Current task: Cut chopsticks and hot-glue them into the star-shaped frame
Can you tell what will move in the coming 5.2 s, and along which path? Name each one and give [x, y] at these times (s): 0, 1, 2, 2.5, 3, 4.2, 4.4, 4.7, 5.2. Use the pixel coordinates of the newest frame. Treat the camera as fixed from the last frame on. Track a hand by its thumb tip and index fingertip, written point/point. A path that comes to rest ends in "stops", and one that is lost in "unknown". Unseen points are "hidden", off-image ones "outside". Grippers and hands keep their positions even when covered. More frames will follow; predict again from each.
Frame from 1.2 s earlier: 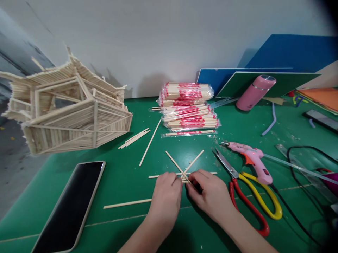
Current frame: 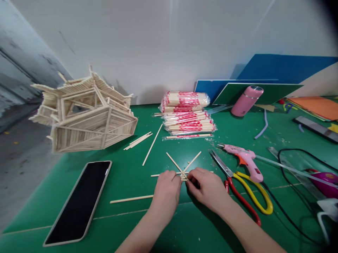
star-shaped chopstick frame: [183, 174] [183, 173] [185, 180] [185, 180] [183, 176] [187, 186] [188, 186] [188, 186] [188, 183]
long wooden chopstick: [136, 198] [136, 198] [136, 198] [136, 198] [136, 198] [141, 197] [133, 196] [126, 197] [126, 197]
left hand: [181, 179]/[180, 186] [181, 180]/[182, 186] [202, 228]/outside [226, 244]/outside [178, 189]/[177, 191] [142, 198]/[144, 196] [136, 198]/[137, 198] [156, 198]/[156, 196] [185, 193]/[182, 195]
right hand: [190, 181]/[189, 182] [190, 181]/[189, 182] [206, 239]/[199, 235] [235, 212]/[230, 227] [207, 182]/[206, 175] [202, 197]/[204, 203] [202, 197]/[204, 203] [199, 196]/[198, 195] [198, 193]/[197, 194]

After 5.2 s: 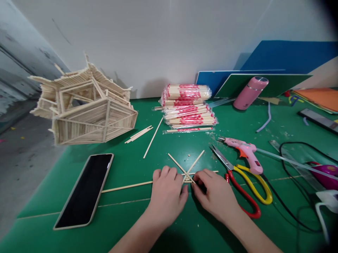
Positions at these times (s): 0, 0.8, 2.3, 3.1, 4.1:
left hand: [184, 184]/[181, 186] [186, 182]/[189, 180] [185, 183]/[189, 178] [176, 179]/[177, 180] [196, 173]/[197, 183]
right hand: [197, 184]/[196, 185] [194, 182]/[194, 184] [194, 183]/[194, 185] [192, 155]/[188, 152] [198, 174]/[192, 174]

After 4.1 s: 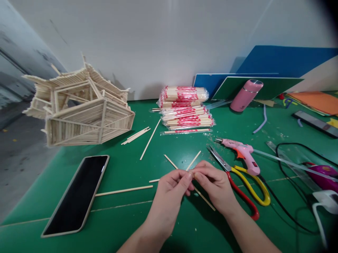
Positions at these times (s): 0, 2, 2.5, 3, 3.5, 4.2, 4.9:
right hand: [195, 175]/[189, 174] [209, 165]/[200, 163] [194, 181]/[190, 179] [191, 183]/[189, 185] stops

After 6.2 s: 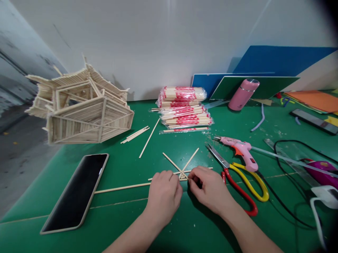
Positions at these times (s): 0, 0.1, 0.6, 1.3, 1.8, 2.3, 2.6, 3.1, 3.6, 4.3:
left hand: [177, 181]/[177, 188] [176, 180]/[177, 187] [172, 175]/[176, 175] [179, 180]/[183, 178] [180, 180]/[184, 179] [180, 180]/[183, 180] [173, 174]/[176, 174] [177, 178]/[175, 184] [176, 181]/[173, 184] [174, 176]/[171, 182]
right hand: [193, 180]/[190, 183] [193, 180]/[191, 183] [193, 179]/[190, 182] [192, 179]/[190, 183] [192, 178]/[190, 182] [192, 179]/[190, 183] [193, 179]/[191, 182] [220, 161]/[218, 159] [224, 160]/[224, 152] [244, 162]/[249, 154]

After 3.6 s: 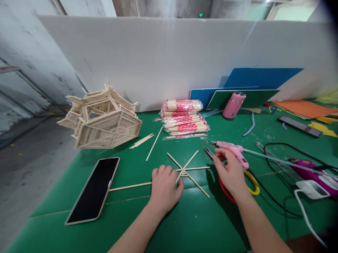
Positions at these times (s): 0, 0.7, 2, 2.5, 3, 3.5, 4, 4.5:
long wooden chopstick: [133, 186] [133, 186] [133, 186] [133, 186] [133, 186] [133, 186] [134, 188] [142, 182]
pink hot glue gun: [235, 150] [234, 149] [243, 142] stops
left hand: [179, 178]/[176, 181] [177, 174]/[175, 179] [164, 165]/[166, 165] [181, 175]/[178, 178] [182, 180]/[180, 186] [181, 179]/[179, 184] [149, 184]/[152, 184] [156, 176]/[160, 176]
right hand: [218, 158]/[218, 152] [237, 161]/[241, 155] [234, 160]/[234, 158] [201, 172]/[197, 172] [203, 167]/[200, 166] [242, 136]/[238, 135] [241, 136]/[247, 127] [247, 150]/[264, 138]

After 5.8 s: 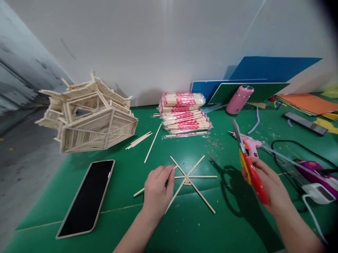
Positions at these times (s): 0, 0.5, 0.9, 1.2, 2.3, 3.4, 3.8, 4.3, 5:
long wooden chopstick: [156, 181] [157, 182] [163, 182] [171, 186] [170, 188] stops
left hand: [174, 173]/[176, 169] [175, 175]/[178, 171] [181, 180]/[185, 175] [189, 189]/[192, 185] [178, 188]/[183, 188] [180, 191]/[184, 190] [180, 191]/[184, 188] [182, 188]/[185, 190] [182, 187]/[187, 191]

